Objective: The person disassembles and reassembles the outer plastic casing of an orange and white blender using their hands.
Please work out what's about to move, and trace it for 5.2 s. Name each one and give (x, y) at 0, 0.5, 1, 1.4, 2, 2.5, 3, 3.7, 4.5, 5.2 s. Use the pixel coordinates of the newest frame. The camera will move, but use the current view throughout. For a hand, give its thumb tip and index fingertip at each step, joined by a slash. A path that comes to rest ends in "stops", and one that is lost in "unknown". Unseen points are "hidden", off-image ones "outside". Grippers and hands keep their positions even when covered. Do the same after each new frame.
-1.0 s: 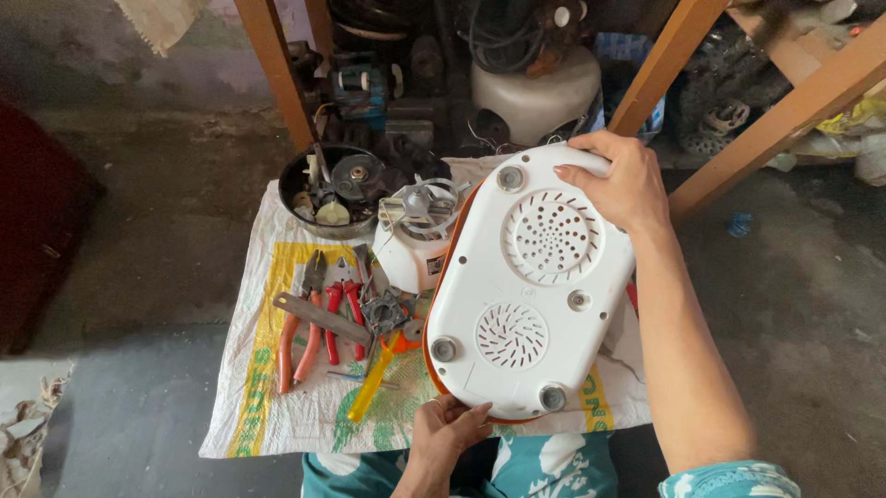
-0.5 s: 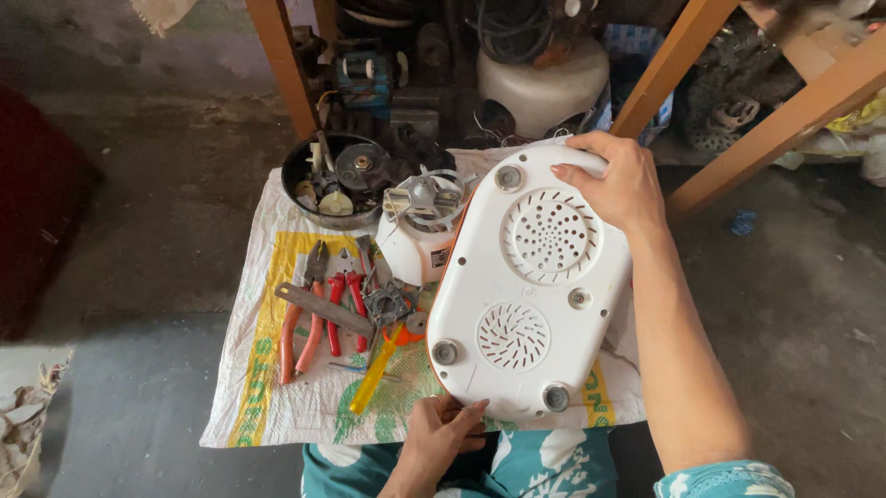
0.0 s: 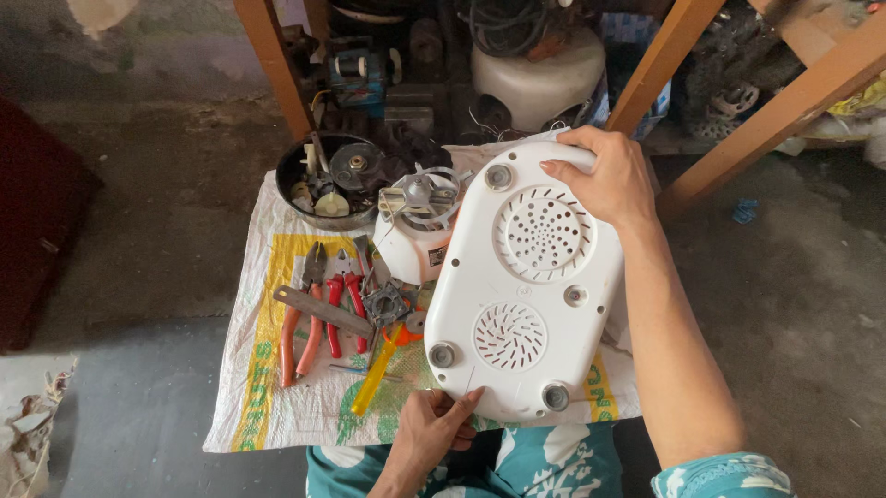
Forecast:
white vented blender base cover: (526, 282) (522, 282) (522, 283) (524, 282) (524, 284) (523, 285) (525, 286) (527, 292) (454, 285) (308, 299)
orange plastic blender housing: (440, 266) (440, 266) (440, 266) (440, 266) (440, 266) (440, 266) (440, 266) (440, 266) (440, 266) (517, 281)
left hand: (477, 390)/(467, 416) (475, 388)/(461, 416) (473, 386)/(459, 416) (473, 389)/(459, 418) (470, 390)/(458, 418) (469, 391)/(460, 416) (470, 390)/(461, 418) (471, 398)/(459, 422) (377, 397)/(357, 381) (294, 424)/(317, 421)
right hand: (542, 168)/(561, 140) (541, 167)/(560, 140) (541, 168)/(562, 142) (545, 170)/(567, 143) (545, 166)/(567, 146) (550, 165)/(572, 144) (552, 166)/(573, 146) (562, 171)/(582, 153) (538, 221)/(582, 155) (594, 237)/(654, 210)

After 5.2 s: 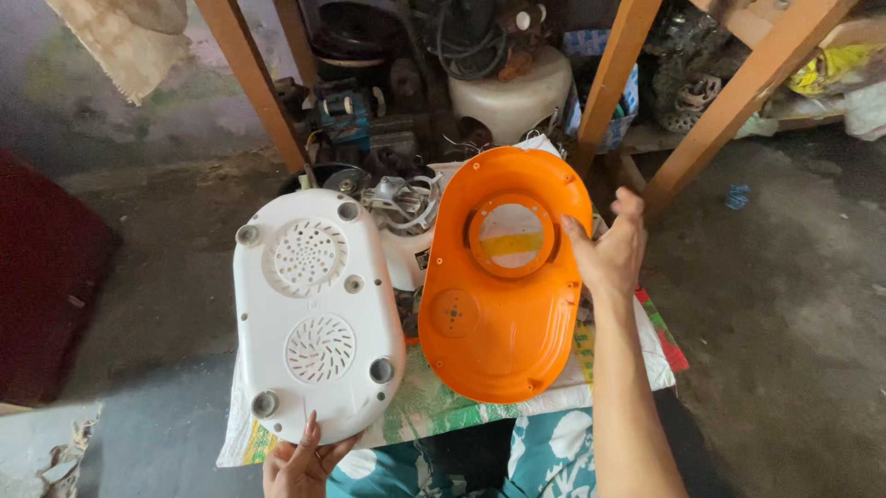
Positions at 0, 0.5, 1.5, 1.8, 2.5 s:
orange plastic blender housing: (504, 277) (519, 263) (511, 304) (502, 303) (502, 303)
left hand: (308, 426)/(330, 424) (331, 427)/(337, 417) (360, 414)/(314, 452) (396, 321)/(365, 316) (422, 287)/(380, 242)
right hand: (563, 224)/(614, 193) (585, 249)/(589, 205) (578, 349)/(564, 304) (550, 244)/(550, 209) (415, 237)/(385, 174)

